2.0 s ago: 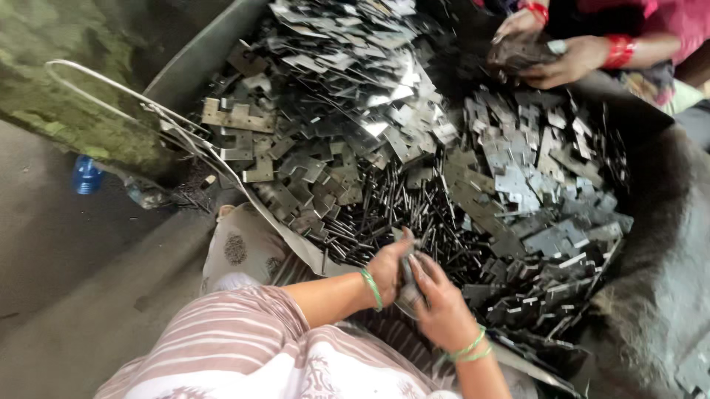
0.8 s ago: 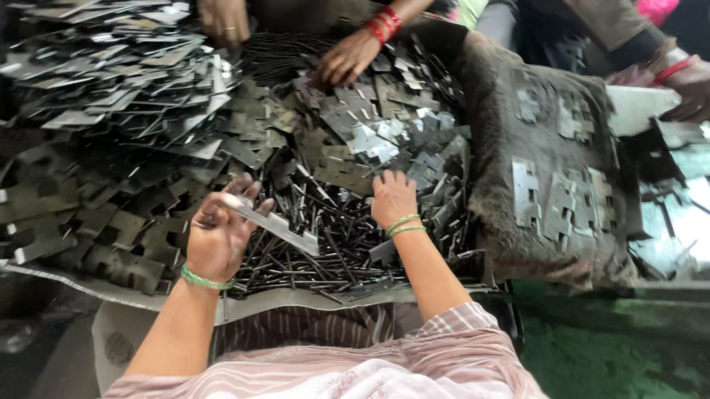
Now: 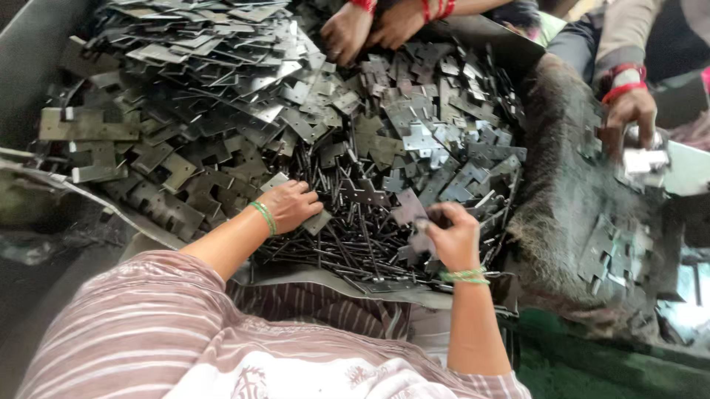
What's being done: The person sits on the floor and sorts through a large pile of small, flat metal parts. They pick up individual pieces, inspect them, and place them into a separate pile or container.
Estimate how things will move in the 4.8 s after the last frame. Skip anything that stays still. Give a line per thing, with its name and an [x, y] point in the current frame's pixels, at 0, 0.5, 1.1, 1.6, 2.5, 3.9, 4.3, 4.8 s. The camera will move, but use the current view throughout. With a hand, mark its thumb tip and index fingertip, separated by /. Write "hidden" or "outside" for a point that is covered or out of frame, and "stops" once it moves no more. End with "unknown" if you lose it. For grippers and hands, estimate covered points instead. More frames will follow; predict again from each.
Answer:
notched steel hinge leaf: [297, 204] [312, 178] [327, 258] [418, 247] [556, 237] [556, 237] hidden hidden
notched steel hinge leaf: [413, 222] [425, 241] [334, 259] [424, 251] [566, 241] [566, 241] hidden hidden
notched steel hinge leaf: hidden hidden hidden hidden [234, 198] [301, 182] [312, 192] [322, 202]
notched steel hinge leaf: hidden hidden hidden hidden [350, 219] [434, 258] [446, 263] [428, 248]
left hand: [305, 212]/[311, 208] [315, 180]/[317, 172] [327, 221]/[344, 236] [342, 243]/[345, 216] [212, 217]/[208, 185] [289, 169]/[290, 158] [345, 263]/[354, 250] [344, 202]/[350, 204]
right hand: [424, 222]/[432, 212] [433, 252]/[429, 235] [350, 279]/[336, 259] [424, 246]/[420, 225] [371, 230]/[363, 202] [436, 258]/[443, 240] [445, 267]/[454, 249] [435, 265]/[444, 235]

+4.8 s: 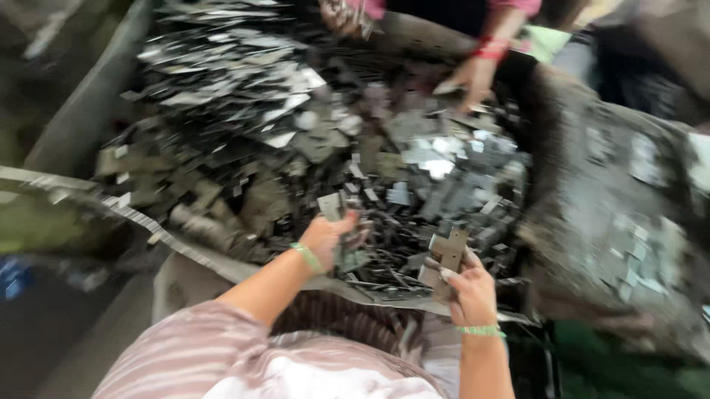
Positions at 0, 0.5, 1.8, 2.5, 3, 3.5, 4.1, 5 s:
notched steel hinge leaf: [336, 216] [392, 260] [587, 232] hidden hidden hidden hidden hidden
notched steel hinge leaf: [444, 260] [403, 254] [600, 234] hidden hidden hidden hidden hidden
notched steel hinge leaf: hidden hidden [263, 191] [327, 258] [310, 254] [287, 248] [360, 252] [571, 224]
notched steel hinge leaf: hidden hidden hidden hidden hidden [430, 256] [370, 250] [584, 227]
left hand: [356, 214]/[362, 217] [394, 263]/[377, 235] [260, 156]/[277, 165] [338, 260]/[336, 246] [336, 237]/[341, 225] [302, 225]/[314, 217] [377, 250]/[375, 241] [328, 252]/[318, 233]
right hand: [448, 274]/[457, 243] [401, 274]/[397, 247] [406, 214]/[399, 194] [416, 208]/[416, 192] [377, 201]/[374, 186] [442, 235]/[439, 233] [386, 271]/[381, 234] [507, 220]/[513, 195]

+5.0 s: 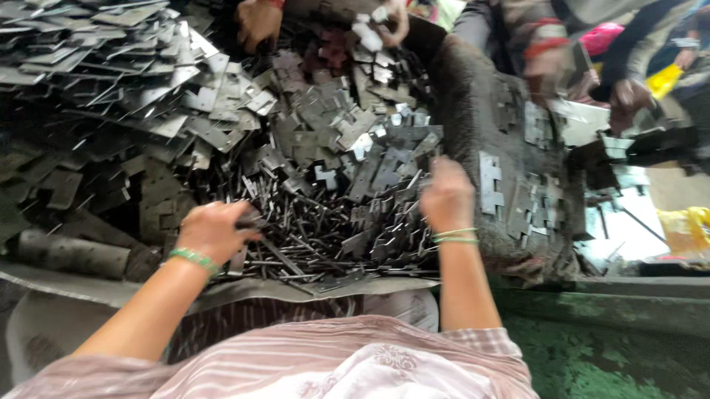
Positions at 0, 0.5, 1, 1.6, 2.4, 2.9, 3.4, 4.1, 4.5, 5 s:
notched steel hinge leaf: [242, 238] [179, 171] [278, 194] [184, 211] [415, 221] [504, 197] stops
notched steel hinge leaf: hidden [362, 195] [351, 227] [357, 234] [427, 224] [515, 202] stops
notched steel hinge leaf: hidden hidden hidden hidden [264, 262] [236, 203] [200, 196] [236, 224] [313, 263] [412, 223]
notched steel hinge leaf: hidden hidden hidden hidden hidden hidden [355, 241] [372, 232] [322, 264] [400, 228]
left hand: [259, 237]/[245, 218] [155, 148]/[176, 138] [282, 193]/[280, 189] [196, 196]/[196, 191] [266, 272]/[269, 233] [229, 211]/[215, 202] [211, 183]/[217, 159] [254, 204]/[259, 203] [333, 240]/[333, 233] [208, 224]/[153, 195]
right hand: [433, 189]/[437, 165] [365, 226]/[358, 214] [371, 227]/[372, 224] [377, 240]/[369, 220] [425, 232]/[421, 210] [435, 211]/[431, 197] [374, 237]/[368, 230] [374, 242]/[377, 218] [334, 265]/[328, 238] [404, 236]/[402, 212]

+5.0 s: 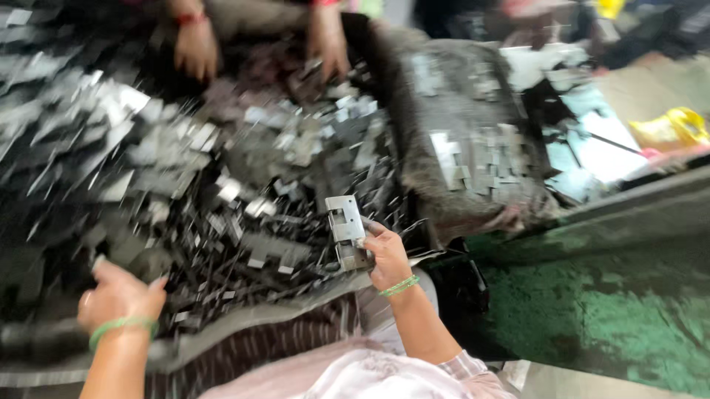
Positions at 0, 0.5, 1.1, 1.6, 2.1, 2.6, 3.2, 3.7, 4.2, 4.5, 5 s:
notched steel hinge leaf: [351, 227] [468, 158] [446, 173] [446, 173] hidden hidden hidden hidden hidden hidden hidden
notched steel hinge leaf: [341, 235] [472, 161] [453, 174] [453, 174] hidden hidden hidden hidden hidden hidden hidden
notched steel hinge leaf: hidden [151, 276] [159, 281] [241, 288] [160, 273] [262, 260] [452, 190] [462, 145] [454, 160] [454, 160] hidden
notched steel hinge leaf: hidden hidden hidden [258, 259] [327, 242] [269, 263] [457, 193] [465, 148] [464, 161] [464, 161] hidden
notched steel hinge leaf: hidden hidden hidden [205, 258] [205, 258] [205, 258] [222, 271] [209, 279] [193, 291] [220, 296] [228, 300]
left hand: [164, 281]/[97, 268] [174, 294]/[133, 279] [160, 251]/[162, 239] [237, 295]/[240, 286] [180, 253]/[189, 252] [257, 272]/[267, 263] [223, 298]/[194, 257] [210, 292]/[209, 275] [190, 299]/[194, 281] [214, 310]/[218, 282] [223, 311]/[230, 281]
right hand: [360, 239]/[354, 217] [463, 176]/[474, 149] [306, 218]/[314, 195] [288, 262]/[277, 246] [337, 245]/[334, 225] [294, 289]/[276, 262] [437, 211]/[443, 187] [458, 173]/[462, 149] [368, 227]/[398, 194] [368, 225]/[407, 191] [370, 225]/[412, 199]

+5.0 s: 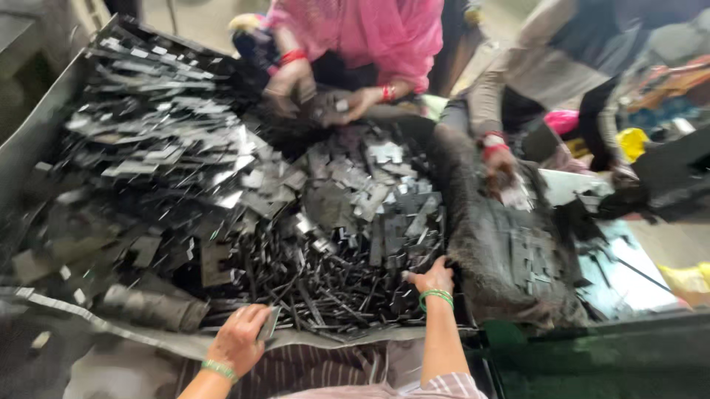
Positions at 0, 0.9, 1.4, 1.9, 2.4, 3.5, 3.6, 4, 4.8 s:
long bent metal strip (tongs): outside outside outside outside outside outside [26, 265] [290, 272] [231, 207]
notched steel hinge leaf: [268, 324] [274, 326] [284, 326] [287, 310] [257, 319] outside outside outside [71, 298]
left hand: [257, 337]/[268, 308] [278, 324]/[284, 299] [287, 312]/[292, 299] [275, 325]/[287, 294] [261, 314]/[275, 287] outside [71, 276]/[74, 271] [322, 376]/[333, 354] [113, 297]/[95, 274]
right hand: [401, 273]/[443, 252] [413, 258]/[448, 247] [417, 264]/[433, 261] [393, 265]/[407, 255] [359, 293]/[364, 279] [329, 285]/[331, 272] [324, 281]/[325, 267] [334, 281]/[323, 269] [254, 254]/[245, 212]

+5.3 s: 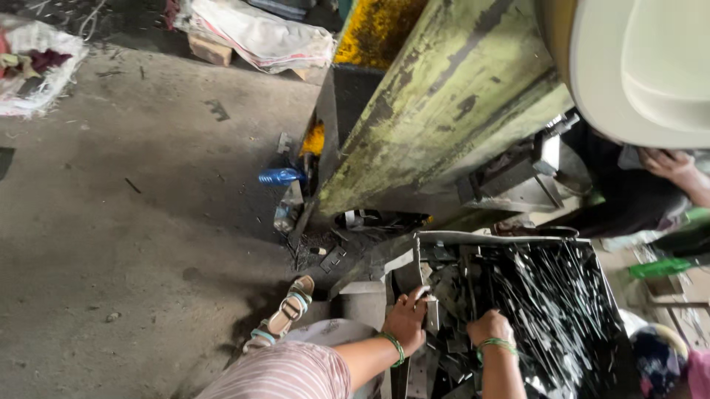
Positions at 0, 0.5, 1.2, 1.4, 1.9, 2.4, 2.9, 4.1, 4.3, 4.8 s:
long bent metal strip (tongs): [479, 299] [462, 353] outside outside [549, 353] [498, 351] [456, 368] outside outside outside
notched steel hinge leaf: [427, 310] [433, 321] [426, 335] [426, 332] [432, 337] [433, 333] [429, 340] [401, 305] [403, 303] [416, 305]
left hand: [416, 326]/[427, 297] [415, 323]/[431, 302] [412, 341]/[429, 326] [411, 346]/[428, 331] [418, 358]/[437, 336] [417, 353]/[439, 330] [414, 350]/[435, 329] [395, 311]/[393, 305] [396, 307]/[396, 300] [402, 314]/[409, 303]
right hand: [471, 323]/[489, 321] [456, 393]/[489, 357] outside outside [521, 375]/[529, 376] [486, 398]/[504, 375] outside outside outside outside

